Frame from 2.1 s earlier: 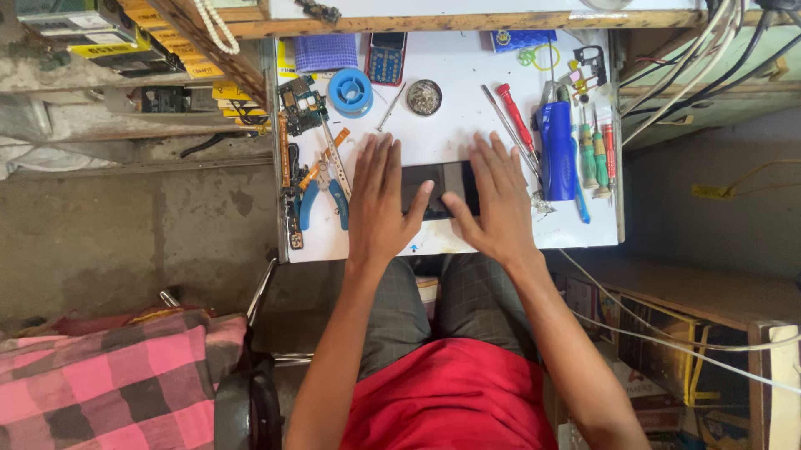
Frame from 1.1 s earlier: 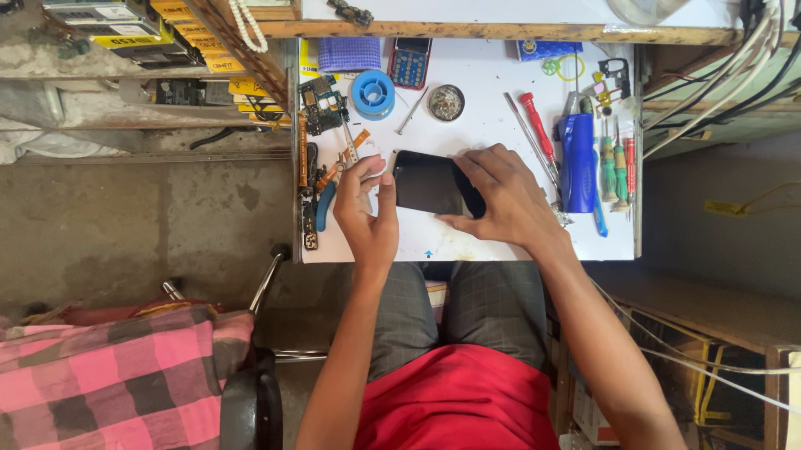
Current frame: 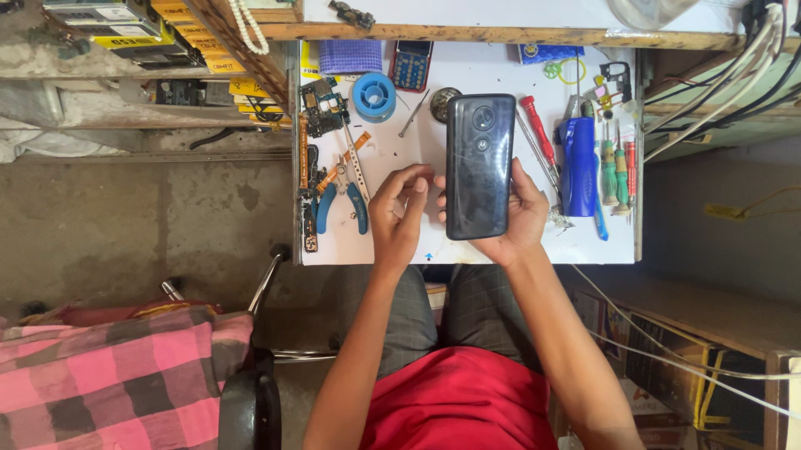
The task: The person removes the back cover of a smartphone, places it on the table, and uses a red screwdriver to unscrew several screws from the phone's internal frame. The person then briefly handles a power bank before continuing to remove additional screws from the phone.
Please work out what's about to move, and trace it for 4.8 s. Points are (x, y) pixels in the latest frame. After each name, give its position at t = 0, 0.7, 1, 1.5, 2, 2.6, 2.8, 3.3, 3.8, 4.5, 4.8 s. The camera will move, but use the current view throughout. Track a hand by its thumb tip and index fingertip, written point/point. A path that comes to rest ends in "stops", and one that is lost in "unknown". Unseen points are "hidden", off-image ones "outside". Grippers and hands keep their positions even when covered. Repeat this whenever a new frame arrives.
black smartphone: (479, 166) (480, 168) (483, 171) (433, 163) (420, 157) (453, 162) (468, 156) (469, 159) (449, 166) (448, 186) (439, 187)
black phone back cover: (479, 166) (480, 169) (483, 171) hidden hidden hidden (468, 157) (470, 159) (460, 171) (448, 186) (441, 187)
left hand: (423, 183)/(427, 170) (434, 186)/(437, 168) (439, 194)/(441, 164) (417, 188)/(418, 201) (407, 181)/(400, 206) (426, 195)/(441, 193) (387, 192)/(419, 175) (398, 188)/(413, 184) (416, 190)/(416, 172) (394, 174)/(468, 163) (401, 169)/(464, 169)
right hand: (519, 161)/(460, 156) (519, 168)/(463, 158) (517, 180)/(474, 149) (476, 180)/(477, 146) (484, 169)/(485, 170) (443, 201)/(466, 147) (514, 176)/(450, 166) (511, 186)/(453, 154) (428, 209)/(481, 148) (483, 185)/(459, 175) (455, 198)/(462, 197)

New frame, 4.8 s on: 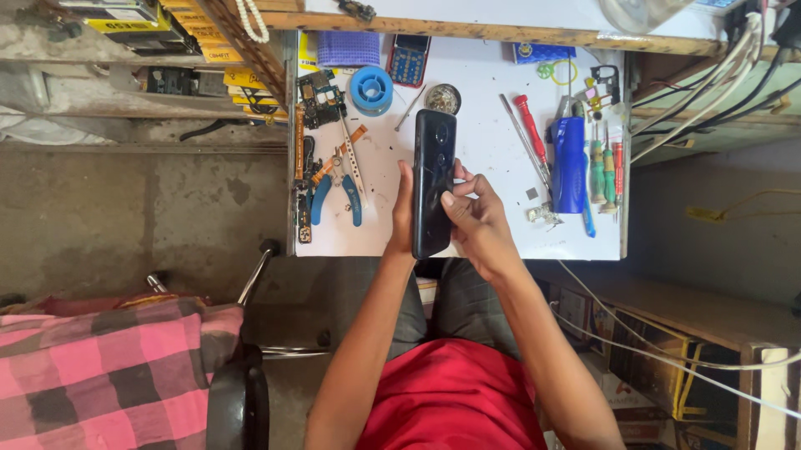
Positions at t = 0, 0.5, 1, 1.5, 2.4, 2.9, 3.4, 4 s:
black smartphone: (433, 183) (436, 189) (449, 189) (443, 189) (424, 178) (432, 181) (421, 178) (425, 175)
black phone back cover: (434, 183) hidden hidden hidden hidden hidden (439, 167) (476, 152)
left hand: (396, 164)/(457, 165) (432, 183)/(421, 124) (466, 199)/(430, 116) (458, 197)/(429, 117) (433, 171)/(413, 116) (445, 176)/(425, 117) (427, 168)/(436, 138) (410, 169)/(429, 160)
right hand: (448, 194)/(455, 193) (463, 183)/(472, 148) (462, 171)/(461, 121) (456, 169)/(448, 121) (430, 180)/(445, 137) (445, 208)/(451, 179) (457, 194)/(456, 176) (509, 171)/(498, 165)

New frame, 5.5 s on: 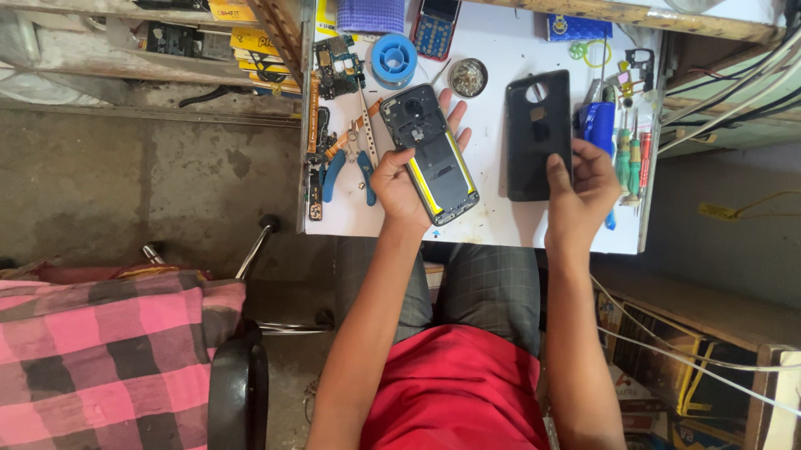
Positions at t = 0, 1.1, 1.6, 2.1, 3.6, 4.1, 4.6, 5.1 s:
black smartphone: (429, 155) (413, 172) (413, 173) (413, 173) (414, 173) (415, 174) (414, 175) (407, 175)
black phone back cover: (538, 136) (503, 136) (518, 144) (502, 127) (518, 124) (518, 124) (518, 124) (510, 124)
small fingerprint sensor with flex cable: (418, 132) (402, 152) (401, 152) (400, 155) (403, 156) (403, 155) (403, 156) (391, 158)
left hand: (405, 155)/(430, 92) (393, 170)/(412, 112) (393, 171)/(412, 110) (391, 173)/(409, 111) (394, 174)/(410, 112) (395, 176)/(414, 119) (393, 174)/(413, 136) (381, 175)/(398, 111)
right hand: (552, 157)/(568, 142) (465, 178)/(502, 141) (490, 189)/(525, 149) (465, 111)/(498, 52) unknown

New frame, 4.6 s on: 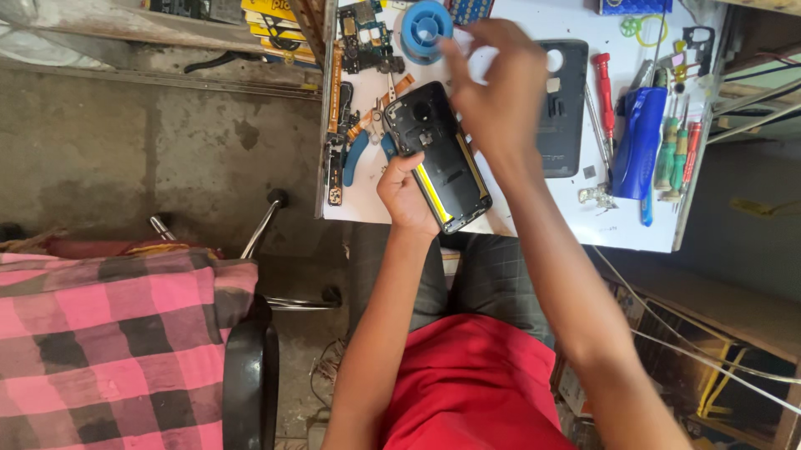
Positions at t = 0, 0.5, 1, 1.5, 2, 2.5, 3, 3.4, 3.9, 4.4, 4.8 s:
black smartphone: (437, 157) (431, 159) (430, 160) (430, 160) (431, 156) (432, 157) (441, 154) (450, 151) (495, 157) stops
black phone back cover: (556, 109) (546, 107) (519, 67) (529, 44) (533, 49) stops
small fingerprint sensor with flex cable: (425, 138) (416, 140) (414, 143) (416, 142) (417, 141) (420, 141) (431, 146) (442, 143) (473, 161) stops
left hand: (414, 156)/(437, 115) (404, 158)/(424, 88) (403, 161)/(421, 89) (404, 161)/(422, 90) (407, 159)/(417, 87) (410, 160)/(406, 83) (382, 134)/(428, 86) (398, 135)/(425, 88) (479, 177)/(450, 97) (468, 190)/(459, 111) (468, 189)/(461, 113)
right hand: (445, 50)/(465, 43) (508, 142)/(547, 108) (523, 117)/(517, 77) (544, 93)/(538, 47) (475, 182)/(487, 138) (433, 213)/(469, 131) (434, 212)/(480, 140) (443, 209)/(490, 128) (500, 204)/(503, 124) (498, 183)/(500, 157) (497, 182)/(500, 168)

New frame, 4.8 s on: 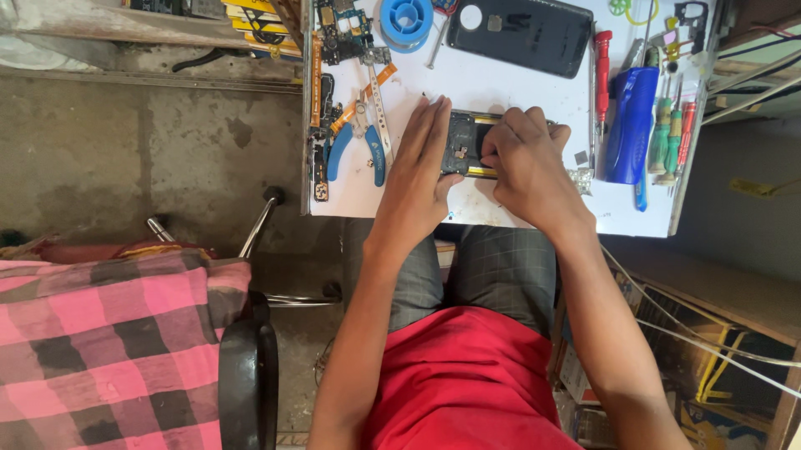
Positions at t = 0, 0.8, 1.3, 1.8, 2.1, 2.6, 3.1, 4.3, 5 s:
small fingerprint sensor with flex cable: (461, 153) (461, 153) (463, 151) (464, 150) (465, 150) hidden hidden (514, 38) (514, 38)
right hand: (489, 171)/(490, 157) (483, 167)/(486, 157) (476, 162)/(471, 140) (469, 168)/(475, 149) (478, 155)/(474, 141) (510, 93)/(511, 86) (551, 28)/(559, 19) (608, 119)/(610, 93) (621, 71)/(627, 52)

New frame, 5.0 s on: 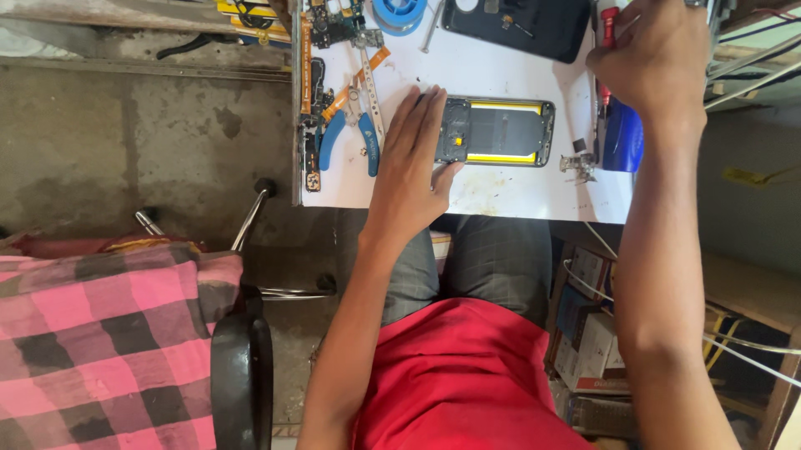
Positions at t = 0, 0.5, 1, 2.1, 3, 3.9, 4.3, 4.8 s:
red screwdriver: (606, 55) (607, 56) (614, 66) (633, 84) (630, 76) (628, 78) (617, 80) (605, 81)
left hand: (456, 165)/(441, 93) (456, 165)/(441, 93) (457, 165)/(442, 93) (517, 170)/(512, 123) (523, 169)/(530, 132) (523, 168)/(531, 129) (525, 167)/(544, 129) (526, 167)/(544, 128)
right hand: (618, 57)/(624, 37) (609, 27)/(617, 28) (613, 13)/(604, 29) (645, 74)/(682, 70) (629, 76)/(668, 67) (591, 80)/(599, 79) (572, 79)/(585, 90) (583, 84)/(589, 52)

